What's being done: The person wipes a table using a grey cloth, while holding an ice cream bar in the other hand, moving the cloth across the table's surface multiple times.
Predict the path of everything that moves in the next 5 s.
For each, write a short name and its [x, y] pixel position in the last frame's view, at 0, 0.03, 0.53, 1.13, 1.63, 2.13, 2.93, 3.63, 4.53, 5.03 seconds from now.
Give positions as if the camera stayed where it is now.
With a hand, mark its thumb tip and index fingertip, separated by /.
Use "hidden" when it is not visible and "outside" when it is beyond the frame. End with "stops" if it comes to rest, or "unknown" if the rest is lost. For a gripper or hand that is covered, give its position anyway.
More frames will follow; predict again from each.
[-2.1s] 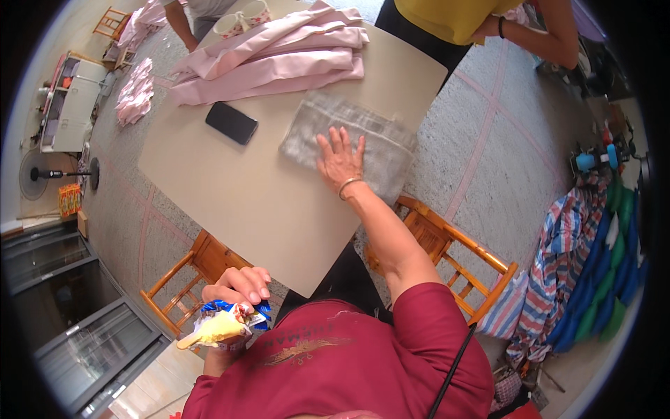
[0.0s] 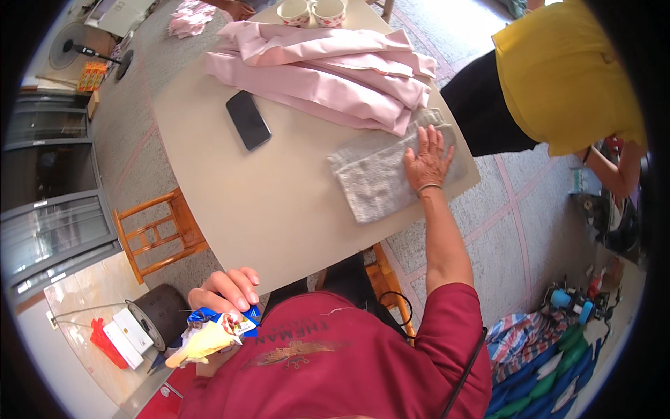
grey folded cloth: [394, 168] [398, 166] [387, 184] [305, 214] [288, 227] [324, 202] [375, 169] [310, 216] [213, 335] [213, 335]
ice cream bar in blue wrapper: [214, 334] [216, 334] [192, 343] [161, 367] [156, 371] [166, 368] [188, 350] [161, 379] [152, 376] [153, 376]
left hand: [225, 338]/[239, 321] [227, 338]/[238, 320] [202, 345]/[211, 330] [170, 372]/[169, 357] [163, 378]/[163, 362] [181, 376]/[175, 361] [198, 358]/[204, 336] [170, 388]/[170, 369] [161, 383]/[159, 368] [158, 379]/[160, 369]
right hand: [412, 151]/[425, 129] [414, 149]/[427, 127] [401, 175]/[418, 156] [307, 213]/[327, 194] [286, 226]/[302, 203] [326, 203]/[346, 180] [382, 166]/[403, 146] [282, 224]/[293, 193] [198, 372]/[163, 332] [223, 320]/[206, 289]

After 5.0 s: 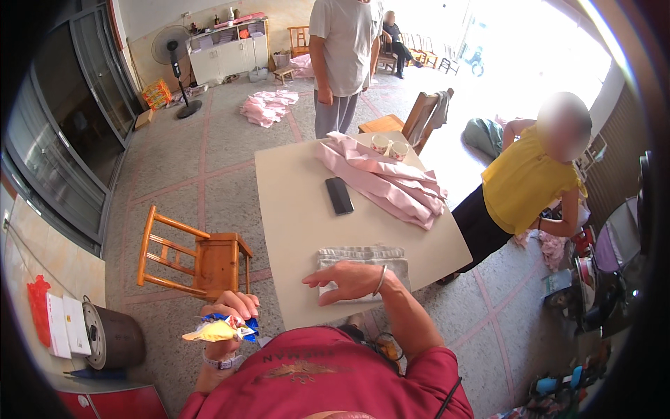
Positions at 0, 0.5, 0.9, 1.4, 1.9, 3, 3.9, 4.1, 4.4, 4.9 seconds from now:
grey folded cloth: [364, 270] [364, 270] [364, 270] [364, 270] [362, 272] [363, 267] [359, 275] [361, 276] [359, 278] [346, 287]
ice cream bar in blue wrapper: [221, 330] [225, 332] [229, 335] [236, 335] [238, 333] [234, 325] [244, 303] [258, 299] [283, 298] [242, 315]
left hand: [233, 332]/[242, 323] [238, 339]/[246, 325] [241, 340]/[249, 327] [245, 338]/[257, 331] [249, 338]/[258, 327] [248, 337]/[254, 316] [271, 298]/[275, 306] [293, 310]/[289, 306] [315, 309]/[314, 305] [260, 308]/[270, 315]
right hand: [321, 304]/[306, 281] [318, 310]/[306, 288] [321, 309]/[312, 289] [320, 313]/[312, 295] [339, 290]/[340, 281] [354, 266]/[315, 243] [353, 282]/[345, 275] [357, 283]/[347, 276] [354, 283]/[344, 275] [335, 292]/[332, 283]

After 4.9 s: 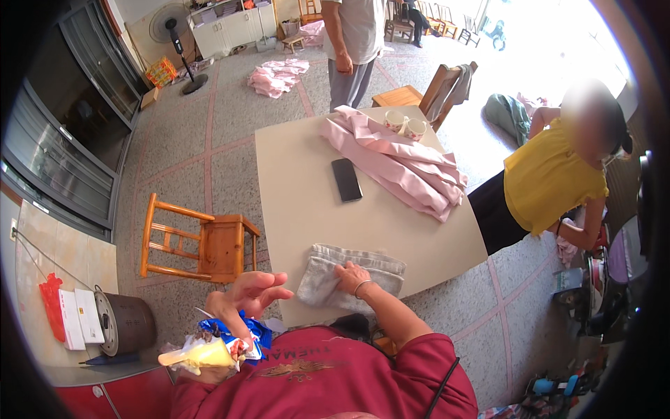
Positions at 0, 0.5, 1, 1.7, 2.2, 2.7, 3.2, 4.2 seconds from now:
grey folded cloth: [352, 279] [346, 275] [339, 282] [314, 239] [323, 261] [319, 282] [316, 264] [302, 251]
ice cream bar in blue wrapper: [216, 351] [187, 354] [206, 334] [228, 311] [181, 340] [170, 314] [126, 353] [127, 315]
left hand: [233, 346]/[246, 349] [196, 350]/[211, 353] [217, 334]/[228, 331] [241, 300]/[248, 304] [192, 341]/[199, 330] [177, 324]/[174, 305] [130, 347]/[151, 346] [141, 318]/[151, 318]
right hand: [339, 284]/[338, 274] [337, 278]/[338, 266] [329, 284]/[334, 274] [305, 229]/[312, 224] [313, 269]/[320, 247] [309, 291]/[322, 264] [304, 280]/[321, 253] [293, 267]/[307, 240]

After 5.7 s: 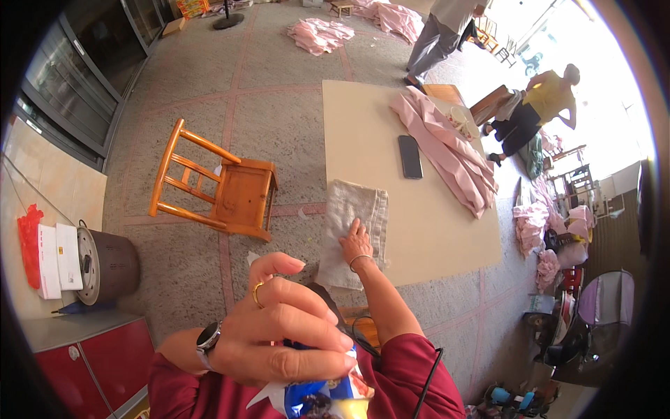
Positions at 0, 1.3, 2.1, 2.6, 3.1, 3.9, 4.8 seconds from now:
grey folded cloth: [354, 233] [354, 237] [347, 212] [342, 145] [341, 133] [355, 252] [424, 254]
ice cream bar in blue wrapper: [327, 396] [253, 306] [252, 206] [259, 135] [245, 120] [251, 158] [373, 150]
left hand: [338, 371]/[345, 372] [261, 295]/[262, 283] [258, 205]/[261, 198] [264, 133]/[266, 137] [253, 122]/[256, 119] [257, 168]/[263, 162] [378, 164]/[379, 160]
right hand: [340, 241]/[359, 220] [343, 243]/[360, 222] [326, 213]/[342, 191] [322, 141]/[337, 127] [323, 128]/[336, 116] [333, 240]/[358, 236] [416, 240]/[436, 240]

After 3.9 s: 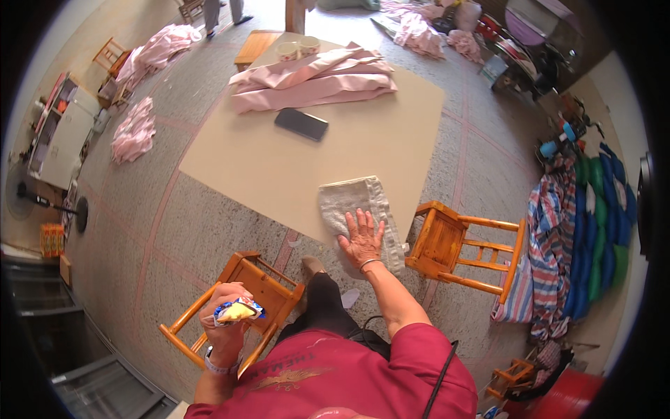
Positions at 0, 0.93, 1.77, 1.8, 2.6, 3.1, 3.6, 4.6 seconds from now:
grey folded cloth: [361, 225] [397, 160] [328, 214] [321, 212] [289, 190] [291, 189] [284, 186] [240, 164]
ice cream bar in blue wrapper: [239, 311] [286, 179] [230, 168] [223, 166] [168, 171] [178, 197] [152, 187] [83, 188]
left hand: [252, 310]/[247, 300] [303, 182]/[299, 176] [241, 173]/[240, 161] [236, 171]/[235, 159] [177, 176]/[174, 165] [189, 202]/[185, 195] [161, 192]/[159, 185] [87, 190]/[88, 187]
right hand: [340, 239]/[348, 215] [380, 160]/[390, 140] [314, 234]/[314, 205] [307, 236]/[307, 207] [279, 209]/[275, 185] [278, 206]/[273, 182] [270, 203]/[269, 178] [230, 165]/[242, 144]

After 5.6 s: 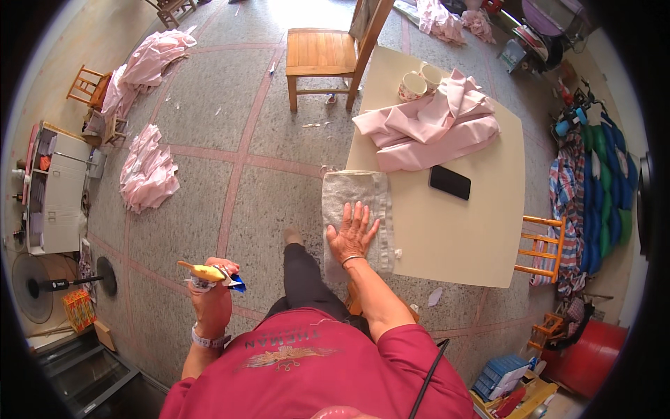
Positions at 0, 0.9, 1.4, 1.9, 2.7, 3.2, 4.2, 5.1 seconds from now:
grey folded cloth: [357, 223] [358, 223] [359, 222] [360, 201] [355, 209] [403, 237] [495, 227] [443, 250]
ice cream bar in blue wrapper: [211, 275] [204, 226] [187, 240] [186, 237] [198, 281] [249, 302] [461, 242] [386, 272]
left hand: [227, 278]/[225, 270] [219, 229]/[219, 224] [203, 242]/[204, 239] [198, 239]/[205, 237] [209, 280]/[218, 279] [263, 299]/[271, 298] [465, 244]/[459, 245] [396, 282]/[392, 271]
right hand: [330, 229]/[348, 206] [333, 231]/[349, 208] [334, 229]/[350, 204] [337, 201]/[351, 173] [326, 215]/[336, 188] [378, 241]/[398, 223] [487, 220]/[499, 209] [424, 255]/[442, 239]

